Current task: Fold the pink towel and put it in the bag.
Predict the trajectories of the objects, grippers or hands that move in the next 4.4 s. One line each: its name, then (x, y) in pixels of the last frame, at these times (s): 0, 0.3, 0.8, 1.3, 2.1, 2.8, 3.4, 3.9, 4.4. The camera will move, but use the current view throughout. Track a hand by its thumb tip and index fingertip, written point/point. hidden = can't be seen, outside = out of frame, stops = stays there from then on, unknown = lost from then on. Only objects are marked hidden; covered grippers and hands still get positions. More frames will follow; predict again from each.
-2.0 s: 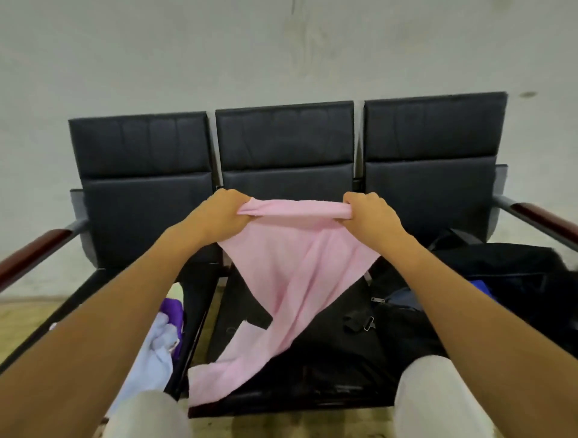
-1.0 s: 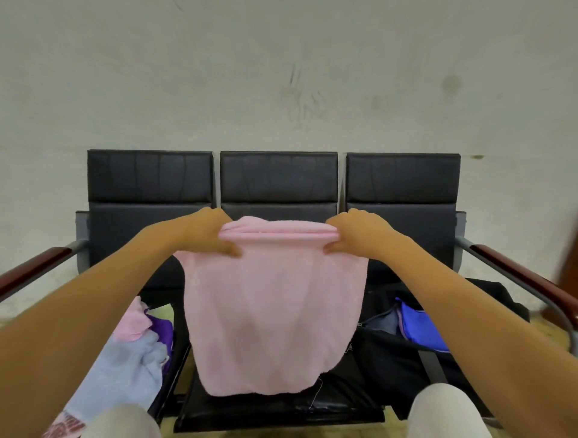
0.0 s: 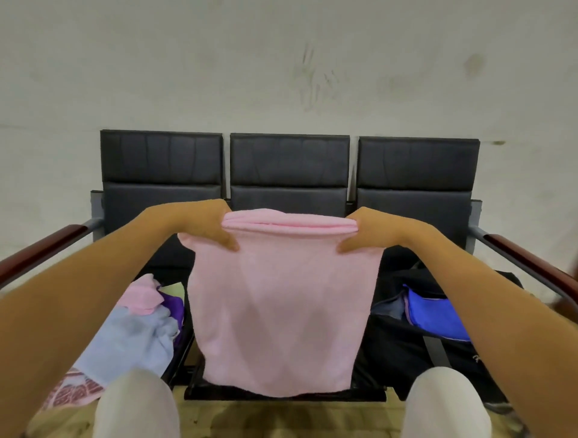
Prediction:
pink towel: (283, 301) (279, 313) (282, 205) (274, 280) (276, 340) (275, 340) (279, 339) (276, 335) (274, 331)
left hand: (240, 251)/(234, 241) (230, 246)/(227, 235) (222, 166)/(223, 169) (236, 286)/(225, 282) (246, 362)/(226, 365) (241, 335)/(238, 343) (240, 329)/(235, 342) (234, 287)/(231, 288) (232, 285)/(230, 284)
right hand: (337, 250)/(340, 243) (333, 244)/(333, 241) (341, 161)/(337, 163) (325, 277)/(335, 280) (321, 360)/(327, 356) (318, 347)/(328, 344) (317, 336)/(321, 341) (310, 293)/(317, 295) (313, 291)/(314, 286)

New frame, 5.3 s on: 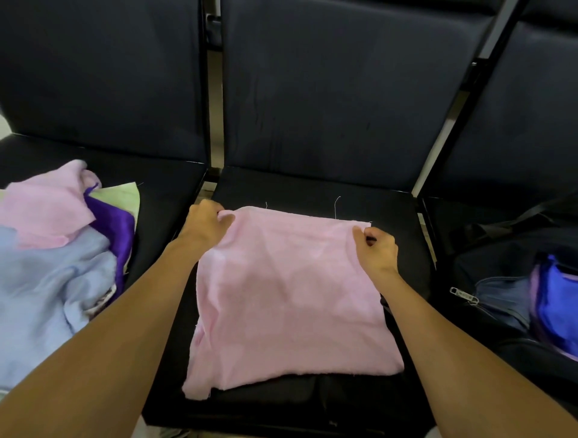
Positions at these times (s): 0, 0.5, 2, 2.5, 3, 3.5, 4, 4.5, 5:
pink towel: (289, 298) (289, 293) (324, 362) (351, 296) (324, 302) (304, 351) (305, 314) (288, 301) (266, 304)
left hand: (229, 214)/(225, 222) (208, 209)/(206, 209) (343, 291)/(340, 271) (263, 294)/(252, 308) (224, 270)/(202, 281) (299, 281)/(315, 271) (167, 204)/(175, 206) (138, 211)/(144, 219) (143, 207)/(152, 211)
right hand: (356, 229)/(357, 244) (370, 228)/(360, 219) (309, 298)/(317, 309) (421, 223)/(445, 275) (416, 224)/(433, 274) (291, 284)/(292, 287) (381, 264)/(369, 268) (382, 290)/(382, 283) (373, 324)/(371, 324)

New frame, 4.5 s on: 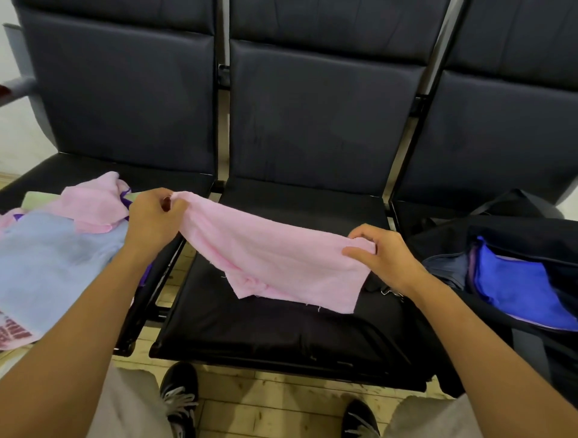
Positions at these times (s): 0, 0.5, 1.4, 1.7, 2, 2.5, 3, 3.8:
pink towel: (278, 257) (263, 261) (267, 265) (271, 261) (275, 263) (275, 263) (273, 261) (284, 224)
left hand: (178, 194)/(179, 202) (180, 193)/(184, 197) (184, 191)/(186, 194) (190, 200)/(191, 200) (192, 209)/(190, 211) (192, 211)/(191, 209) (183, 210)/(184, 206) (191, 174)/(186, 174)
right hand: (344, 250)/(344, 245) (340, 278)/(338, 277) (350, 257)/(336, 256) (345, 246)/(356, 265) (359, 247)/(366, 262) (359, 251)/(354, 248) (353, 245)/(356, 249) (401, 186)/(393, 183)

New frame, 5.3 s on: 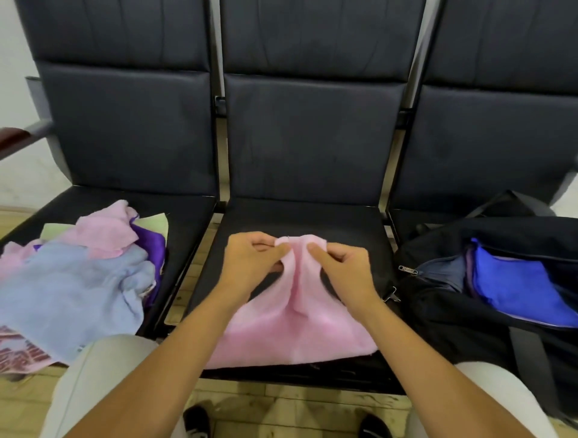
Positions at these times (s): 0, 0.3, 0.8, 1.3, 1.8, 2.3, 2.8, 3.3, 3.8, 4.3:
pink towel: (296, 316) (293, 315) (292, 319) (300, 285) (313, 266) (291, 256) (322, 283) (328, 284) (304, 273) (299, 310)
left hand: (287, 246)/(284, 245) (292, 244)/(289, 245) (294, 251)/(302, 252) (272, 236)/(265, 229) (285, 266)/(283, 257) (262, 205)/(254, 200) (295, 241)/(294, 245) (299, 243)/(304, 238) (283, 233)/(291, 237) (280, 237)/(284, 246)
right hand: (313, 246)/(314, 265) (300, 247)/(297, 265) (301, 257)/(293, 257) (331, 231)/(322, 219) (339, 225)/(332, 213) (338, 216)/(332, 209) (347, 219)/(337, 220) (360, 230)/(355, 232) (344, 233)/(334, 235) (344, 229)/(327, 243)

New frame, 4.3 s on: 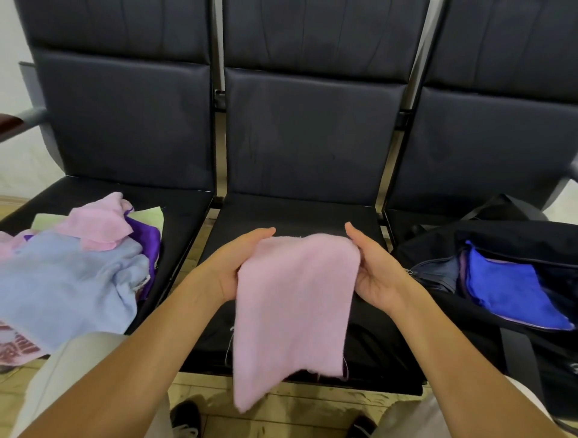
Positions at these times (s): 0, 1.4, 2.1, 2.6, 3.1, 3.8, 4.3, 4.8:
pink towel: (294, 307) (315, 249) (308, 259) (317, 261) (321, 268) (369, 291) (442, 278) (504, 295)
left hand: (277, 233)/(282, 243) (280, 242)/(295, 226) (263, 217)/(278, 206) (265, 207)/(284, 226) (290, 234)/(294, 228) (346, 282)/(349, 267) (424, 243)/(416, 237) (489, 281)/(479, 266)
right hand: (342, 228)/(324, 241) (341, 238)/(328, 229) (348, 236)/(337, 223) (365, 226)/(353, 224) (355, 234)/(336, 236) (399, 245)/(389, 237) (492, 267)/(480, 264) (564, 294)/(546, 282)

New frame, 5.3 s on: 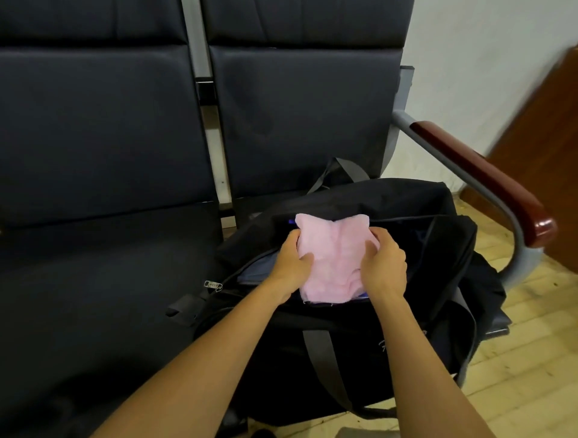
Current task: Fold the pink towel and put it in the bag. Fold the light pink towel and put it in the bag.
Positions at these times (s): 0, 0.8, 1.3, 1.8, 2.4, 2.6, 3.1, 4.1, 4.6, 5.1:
pink towel: (335, 258) (330, 265) (336, 270) (357, 269) (332, 268) stops
left hand: (308, 257)/(307, 234) (309, 263)/(296, 290) (354, 224)/(352, 239) (292, 243)/(287, 259) (24, 286)/(34, 311) outside outside outside outside outside
right hand: (377, 242)/(371, 227) (359, 251)/(365, 231) (387, 243)/(376, 236) (313, 238)/(306, 263) (32, 258)/(36, 272) outside outside outside outside outside

